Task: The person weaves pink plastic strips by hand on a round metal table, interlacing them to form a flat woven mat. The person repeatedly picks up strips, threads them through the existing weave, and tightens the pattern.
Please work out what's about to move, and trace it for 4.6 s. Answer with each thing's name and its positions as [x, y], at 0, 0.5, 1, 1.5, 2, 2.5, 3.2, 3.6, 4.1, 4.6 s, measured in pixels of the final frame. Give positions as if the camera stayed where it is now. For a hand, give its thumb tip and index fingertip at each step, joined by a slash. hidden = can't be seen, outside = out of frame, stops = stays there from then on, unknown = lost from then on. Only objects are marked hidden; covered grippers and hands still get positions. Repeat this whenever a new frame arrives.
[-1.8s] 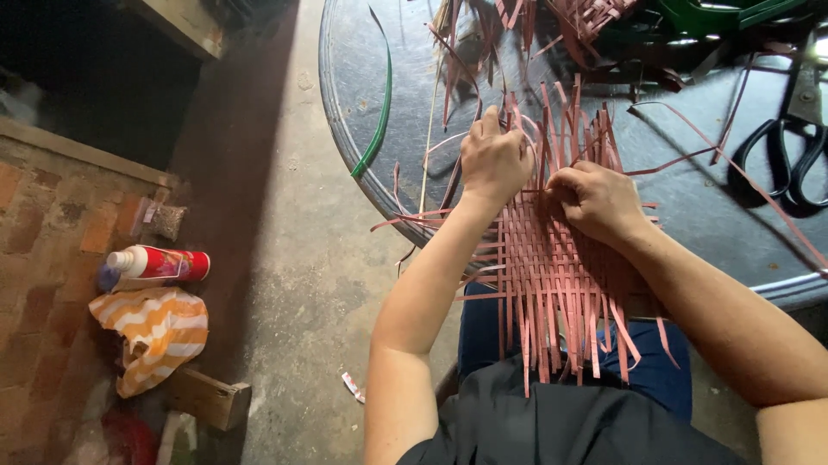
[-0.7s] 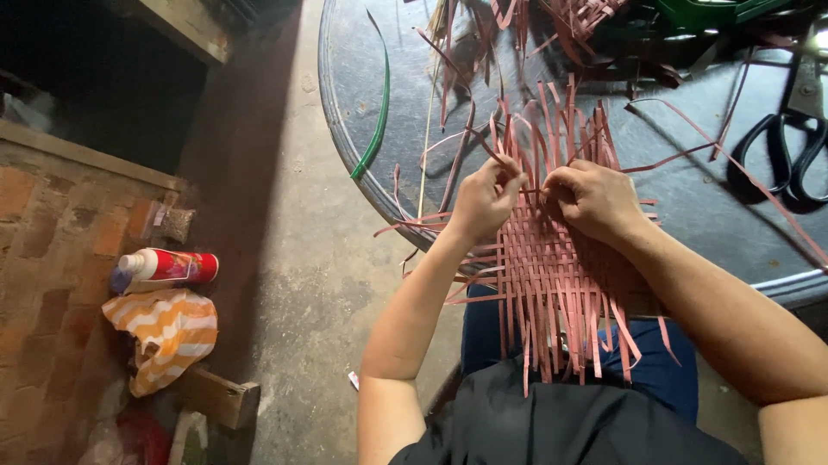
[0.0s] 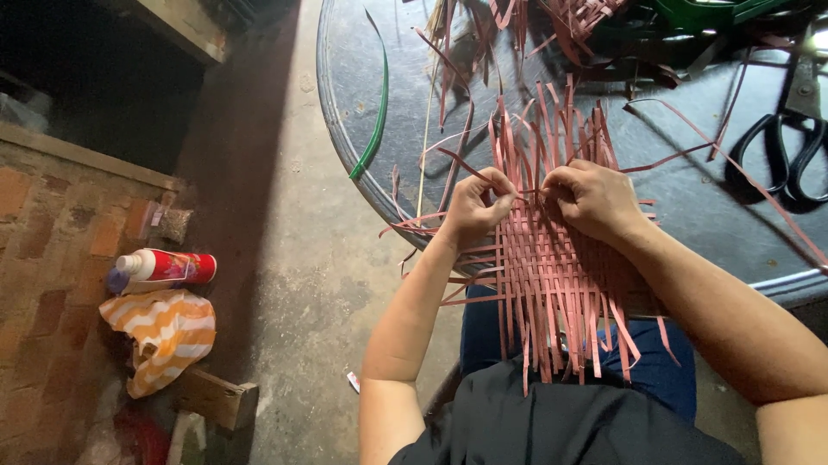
long pink plastic strip: [540, 191] [540, 190] [541, 190] [541, 189] [541, 190] [540, 190] [541, 192] [541, 191] [545, 193] [624, 176]
left hand: [514, 200]/[515, 195] [501, 169]/[509, 161] [509, 152]/[514, 142] [503, 151]/[508, 143] [507, 171]/[509, 167] [523, 169]/[525, 163] [515, 207]/[516, 194] [511, 201]/[521, 194] [513, 200]/[520, 179] [511, 197]/[521, 175]
right hand: [555, 194]/[549, 188] [550, 191]/[547, 186] [552, 193]/[548, 188] [553, 192]/[548, 187] [551, 191]/[548, 188] [552, 193]/[548, 188] [551, 191]/[548, 186] [546, 192]/[548, 188] [557, 196]/[549, 179] [646, 173]/[646, 178]

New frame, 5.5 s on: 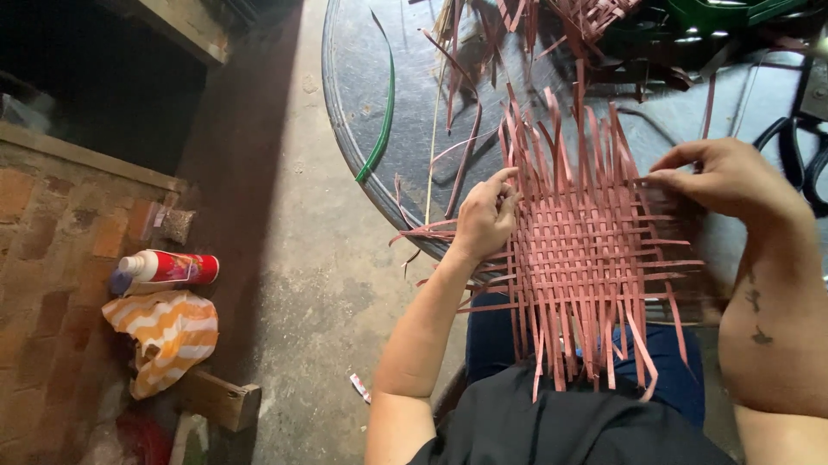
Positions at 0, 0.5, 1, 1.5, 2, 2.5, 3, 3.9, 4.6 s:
left hand: [516, 197]/[517, 172] [519, 200]/[524, 184] [515, 198]/[523, 177] [513, 202]/[511, 170] [515, 183]/[523, 178] [516, 170]/[516, 165] [522, 164]/[522, 162] [517, 188]/[518, 186] [509, 204]/[495, 220]
right hand: [644, 180]/[652, 186] [649, 182]/[653, 191] [645, 158]/[657, 145] [538, 214]/[522, 197] [531, 207]/[525, 197] [533, 205]/[531, 200] [538, 207]/[534, 200] [536, 207]/[527, 197] [531, 205]/[528, 200]

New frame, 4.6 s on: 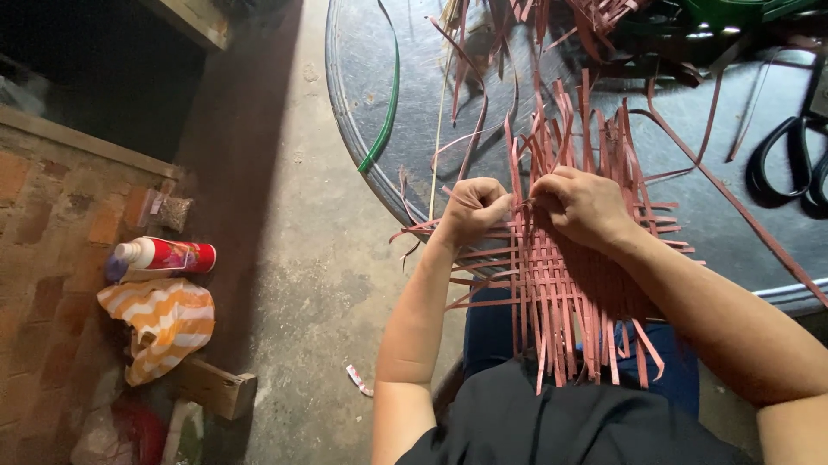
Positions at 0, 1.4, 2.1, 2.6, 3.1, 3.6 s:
left hand: [515, 198]/[500, 215] [520, 184]/[521, 177] [522, 191]/[515, 164] [518, 187]/[516, 160] [510, 190]/[505, 161] [514, 189]/[521, 180]

